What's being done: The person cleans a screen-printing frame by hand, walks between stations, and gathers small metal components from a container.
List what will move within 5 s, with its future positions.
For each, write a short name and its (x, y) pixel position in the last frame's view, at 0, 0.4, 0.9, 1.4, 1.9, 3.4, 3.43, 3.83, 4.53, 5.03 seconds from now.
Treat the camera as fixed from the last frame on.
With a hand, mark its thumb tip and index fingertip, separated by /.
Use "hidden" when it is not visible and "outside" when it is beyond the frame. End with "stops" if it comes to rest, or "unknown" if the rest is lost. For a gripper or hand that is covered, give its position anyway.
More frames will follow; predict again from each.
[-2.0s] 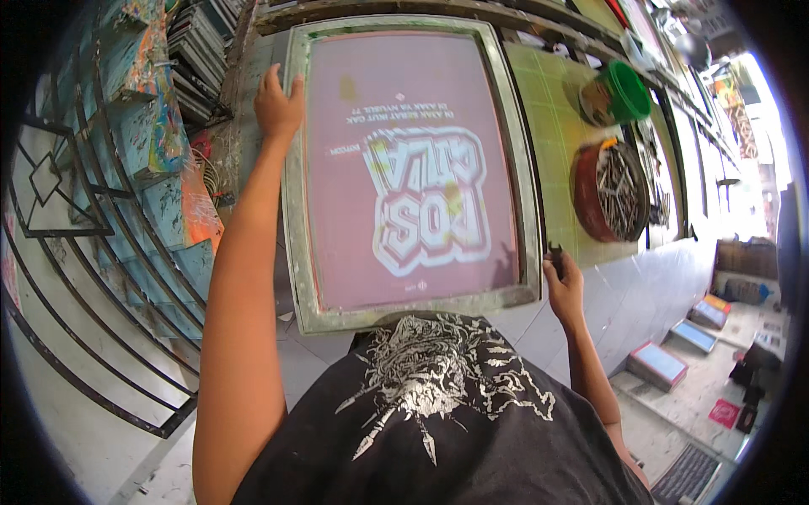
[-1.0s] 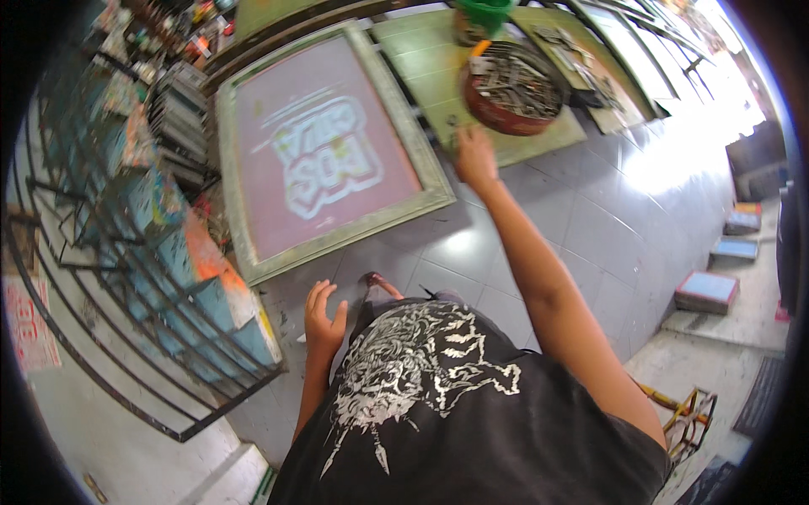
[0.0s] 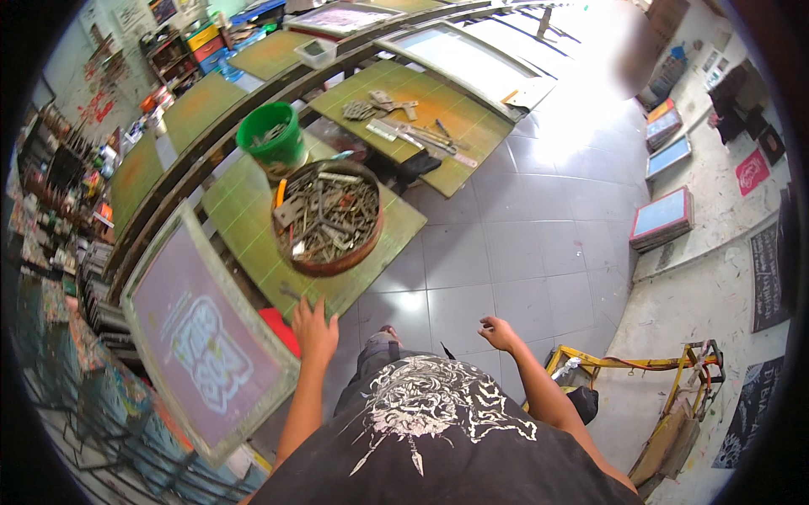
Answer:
squeegee with orange blade: (526, 95) (526, 95) (526, 95) (526, 95) (517, 69) hidden hidden hidden hidden hidden
pale blue-white screen-printing frame: (465, 63) (465, 63) (465, 63) (465, 63) (465, 63) (465, 63) (465, 63) (478, 72) (495, 66) (591, 63)
left hand: (335, 318)/(319, 297) (367, 328)/(356, 312) (477, 154)/(473, 158) (490, 122)/(473, 119) (488, 121)/(475, 122) (596, 205)/(595, 213) (591, 200)/(589, 209) (486, 131)/(472, 141) (488, 122)/(472, 137) (571, 86)/(562, 87)
right hand: (479, 331)/(483, 321) (511, 319)/(514, 316) (582, 175)/(578, 180) (553, 108)/(543, 92) (526, 70)/(519, 64) outside outside/(447, 5) (529, 86)/(525, 83) (560, 75)/(558, 80) (632, 127)/(626, 130)

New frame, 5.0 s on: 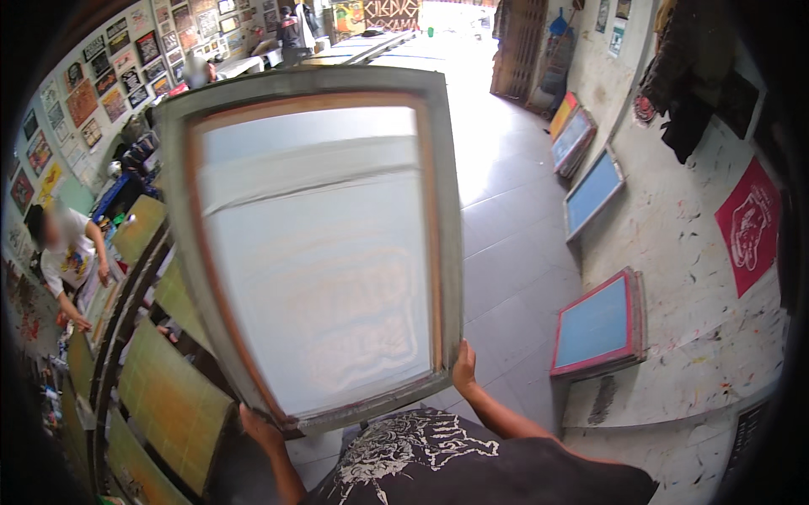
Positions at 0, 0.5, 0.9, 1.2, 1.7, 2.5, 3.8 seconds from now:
pale blue-white screen-printing frame: (322, 252) (486, 227) (503, 155) (486, 116) (434, 83) (413, 71) (393, 77)
left hand: (246, 410)/(248, 400) (407, 243)/(398, 256) (440, 173)/(435, 188) (444, 141)/(445, 155) (427, 104)/(432, 112) (421, 85)/(418, 93) (413, 83)/(402, 90)
right hand: (463, 341)/(452, 349) (552, 313)/(538, 321) (569, 237)/(562, 244) (559, 162)/(555, 172) (490, 81)/(492, 90) (450, 67)/(455, 73) (428, 75)/(424, 71)

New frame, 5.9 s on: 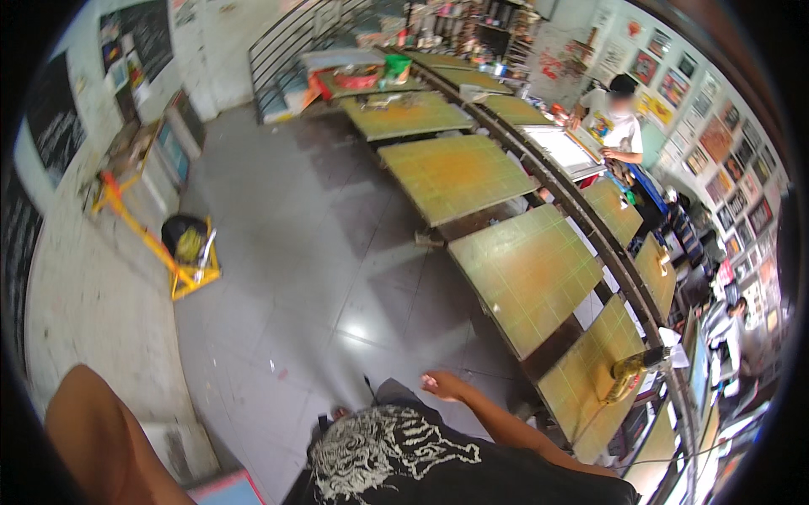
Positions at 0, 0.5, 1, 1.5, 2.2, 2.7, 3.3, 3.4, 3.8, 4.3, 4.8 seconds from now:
right hand: (416, 386)/(418, 378) (372, 278)/(374, 274) (344, 206)/(351, 205) (319, 145)/(322, 145) (388, 62)/(392, 67) (316, 67)/(321, 70) (323, 73)/(331, 79) (323, 76)/(330, 82) (319, 76)/(318, 81) stops

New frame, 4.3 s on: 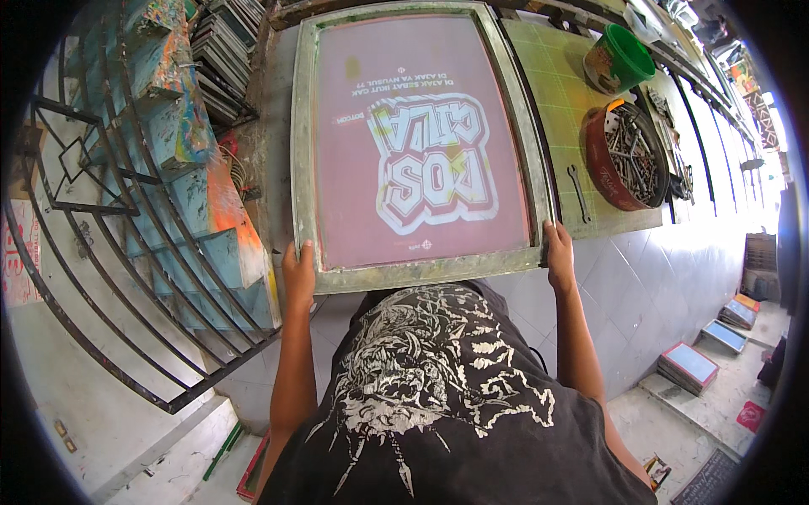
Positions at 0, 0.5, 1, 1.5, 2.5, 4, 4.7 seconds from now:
pink screen-printing frame with lettering: (417, 145) (417, 151) (415, 156) (416, 136) (413, 163) (410, 137) (410, 137)
left hand: (308, 242)/(308, 240) (305, 246)/(305, 244) (305, 251)/(303, 251) (355, 198)/(336, 158) (424, 176)/(440, 156) (287, 209)/(287, 213) (311, 189)/(309, 189)
right hand: (547, 222)/(539, 230) (549, 228)/(540, 234) (550, 233)/(542, 238) (552, 241)/(545, 244) (552, 234)/(546, 247) (658, 178)/(660, 176) (646, 113)/(649, 105)

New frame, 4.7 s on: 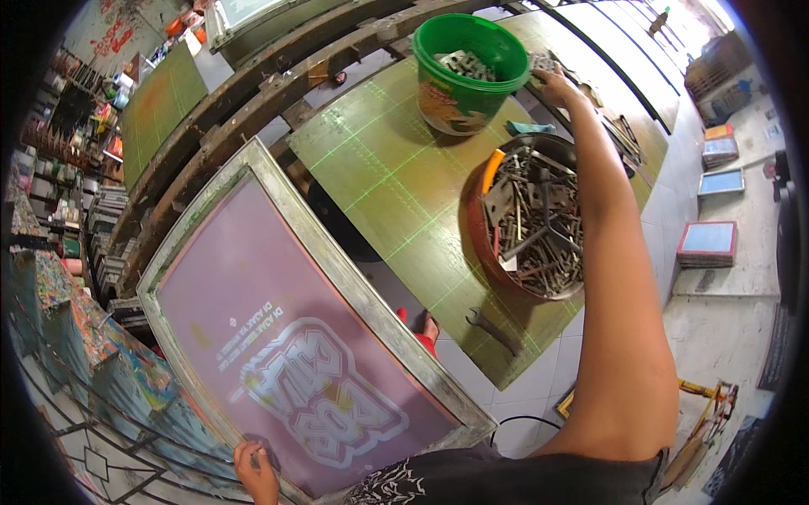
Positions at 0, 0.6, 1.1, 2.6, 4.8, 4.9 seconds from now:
slotted metal bracket plate: (544, 64) hidden hidden outside (476, 351) (473, 349)
left hand: (259, 451)/(257, 450) (292, 466)/(290, 463) (313, 475)/(311, 472) outside (480, 355)/(476, 344) (477, 353)/(473, 342)
right hand: (540, 85)/(538, 71) (541, 76)/(541, 72) (555, 64)/(557, 57) (424, 499)/(415, 488) (572, 226)/(570, 215) (556, 267)/(548, 256)

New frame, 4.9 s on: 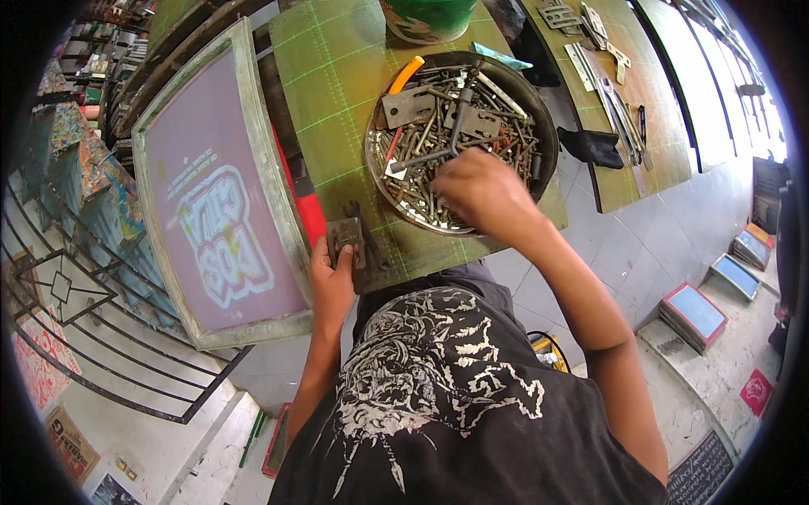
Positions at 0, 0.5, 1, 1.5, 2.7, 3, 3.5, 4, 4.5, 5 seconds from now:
slotted metal bracket plate: (346, 241) (341, 249) (339, 260) (344, 259) (348, 257) (346, 259) (350, 258) (353, 256) (354, 254) (346, 261)
small white square piece: (396, 169) (396, 169) (396, 169) (396, 169) (396, 169) (396, 169) (396, 169) (394, 155) (446, 101) (446, 101)
left hand: (347, 247)/(349, 234) (342, 253)/(342, 241) (340, 263)/(340, 253) (346, 262)/(346, 256) (349, 261)/(350, 252) (347, 262)/(346, 249) (351, 261)/(350, 247) (354, 258)/(353, 245) (355, 258)/(354, 245) (347, 263)/(347, 254)
right hand: (453, 198)/(446, 182) (465, 218)/(463, 199) (423, 210)/(418, 197) (426, 188)/(423, 170) (426, 205)/(421, 200) (423, 182)/(412, 177) (402, 183)/(401, 166) (406, 165)/(407, 141) (413, 188)/(410, 183) (423, 179)/(418, 174)

